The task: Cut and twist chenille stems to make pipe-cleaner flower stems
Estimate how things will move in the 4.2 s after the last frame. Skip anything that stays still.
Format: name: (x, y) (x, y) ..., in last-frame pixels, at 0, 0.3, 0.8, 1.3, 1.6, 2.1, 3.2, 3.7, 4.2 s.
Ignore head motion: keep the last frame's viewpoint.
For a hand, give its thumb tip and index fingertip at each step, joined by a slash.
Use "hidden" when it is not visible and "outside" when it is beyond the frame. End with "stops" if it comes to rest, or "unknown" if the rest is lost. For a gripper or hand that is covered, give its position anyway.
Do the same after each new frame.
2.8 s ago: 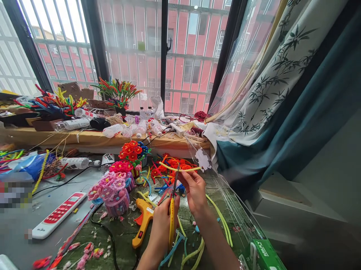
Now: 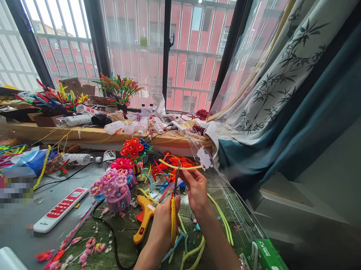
red and yellow scissors: (174, 200) (174, 200) (171, 201) (144, 192) (142, 189) (155, 189) (164, 193) (168, 195) (170, 197)
short yellow-green pipe cleaner: (181, 168) (181, 168) (191, 168) (187, 180) (184, 187) (180, 199) stops
short yellow-green pipe cleaner: hidden hidden hidden hidden hidden (172, 159) (172, 163) (178, 165) (184, 167)
left hand: (180, 196)/(178, 211) (181, 195)/(178, 212) (178, 195)/(180, 213) (149, 185)/(158, 190) (147, 184)/(155, 190) (160, 187)/(159, 191) (173, 194)/(168, 208) (174, 197)/(167, 207) (176, 198)/(175, 202)
right hand: (183, 170)/(185, 173) (184, 170)/(185, 172) (186, 169)/(184, 173) (167, 205)/(168, 208) (160, 206)/(159, 207) (188, 169)/(183, 174) (184, 170)/(180, 170) (187, 168)/(185, 170) (191, 166)/(191, 169)

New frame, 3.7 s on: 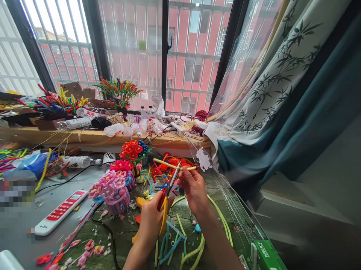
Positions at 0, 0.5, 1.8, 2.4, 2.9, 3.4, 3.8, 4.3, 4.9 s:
red and yellow scissors: (166, 197) (169, 198) (171, 199) stops
left hand: (173, 199)/(166, 209) (174, 200)/(174, 203) (178, 199)/(176, 213) stops

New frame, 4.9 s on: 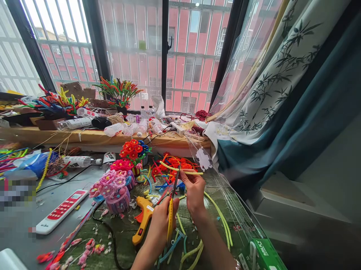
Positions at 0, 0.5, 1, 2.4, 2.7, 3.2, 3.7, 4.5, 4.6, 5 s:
red and yellow scissors: (171, 200) (171, 200) (171, 200) (148, 172) (153, 162) (148, 165) (149, 164) (149, 164) (151, 165) (153, 160)
short yellow-green pipe cleaner: (180, 170) (181, 171) (181, 171) (172, 207) (161, 220) (171, 222) stops
long yellow-green pipe cleaner: (221, 212) (221, 212) (221, 212) (221, 212) (221, 212) (221, 212) (221, 212) (211, 200) stops
left hand: (178, 198)/(176, 211) (179, 197)/(176, 210) (178, 197)/(175, 212) (157, 170)/(157, 184) (163, 159)/(160, 173) (155, 166)/(149, 179) (155, 167)/(148, 180) (156, 167)/(147, 179) (157, 167)/(148, 178) (159, 163)/(150, 173)
right hand: (181, 171)/(181, 172) (180, 171)/(181, 173) (180, 171)/(181, 173) (179, 212)/(181, 218) (165, 218)/(168, 219) (175, 214)/(178, 214) (182, 203)/(179, 198) (198, 194)/(198, 197) stops

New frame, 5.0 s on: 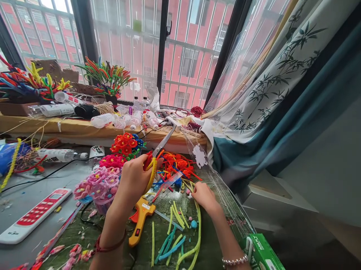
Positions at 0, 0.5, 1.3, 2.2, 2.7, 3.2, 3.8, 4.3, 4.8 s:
red and yellow scissors: (153, 157) (156, 160) (176, 203) (185, 216) stops
long yellow-green pipe cleaner: (206, 198) (198, 209) (190, 196) (183, 190) (179, 176) (175, 179) (180, 173) (178, 177) (186, 172)
long bent yellow-green pipe cleaner: (199, 238) (205, 228) (191, 220) (203, 235) (192, 256) stops
left hand: (158, 161)/(148, 171) (160, 164)/(153, 175) (174, 199)/(170, 196) (179, 168)/(180, 180) (189, 176)/(186, 175) (183, 179)/(179, 187) (161, 182)/(155, 189) (128, 199)/(119, 211) unknown
right hand: (192, 192)/(194, 195) (199, 167)/(199, 178) (221, 160)/(218, 163) (217, 160)/(211, 162) (190, 171)/(187, 171) (197, 169)/(196, 171) (213, 164)/(211, 166) (210, 165)/(208, 166) (210, 165)/(206, 165)

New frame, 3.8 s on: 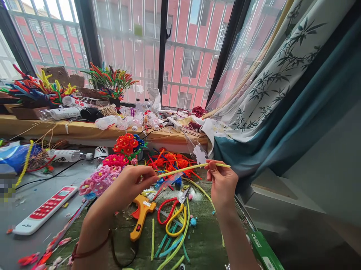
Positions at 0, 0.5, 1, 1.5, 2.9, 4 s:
long yellow-green pipe cleaner: (178, 171) (175, 174) (184, 170) (176, 176) (166, 178) (172, 197)
left hand: (159, 179)/(154, 186) (128, 195)/(120, 205) unknown
right hand: (209, 162)/(208, 164) (206, 162)/(204, 165) (206, 163)/(203, 164) (203, 163)/(199, 163) (185, 184)/(177, 172) (166, 196)/(169, 204)

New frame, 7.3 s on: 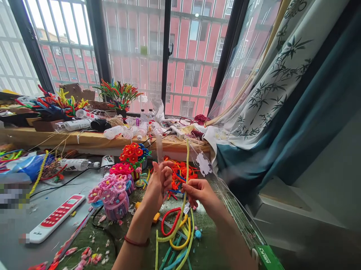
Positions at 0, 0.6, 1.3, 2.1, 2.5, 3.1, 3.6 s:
clear plastic ruler: (161, 164) (175, 171) (177, 175) (175, 175) (174, 175) stops
left hand: (159, 160)/(173, 165) (181, 169)/(179, 179) (182, 172)/(184, 184) (180, 173)/(180, 186) (180, 172)/(181, 182) (178, 172)/(180, 181) (178, 170)/(178, 179)
right hand: (183, 184)/(183, 194) (181, 185)/(183, 195) (177, 194)/(180, 204) (178, 192)/(180, 203) (177, 193)/(179, 205) (176, 194)/(176, 203) (175, 194)/(177, 202)

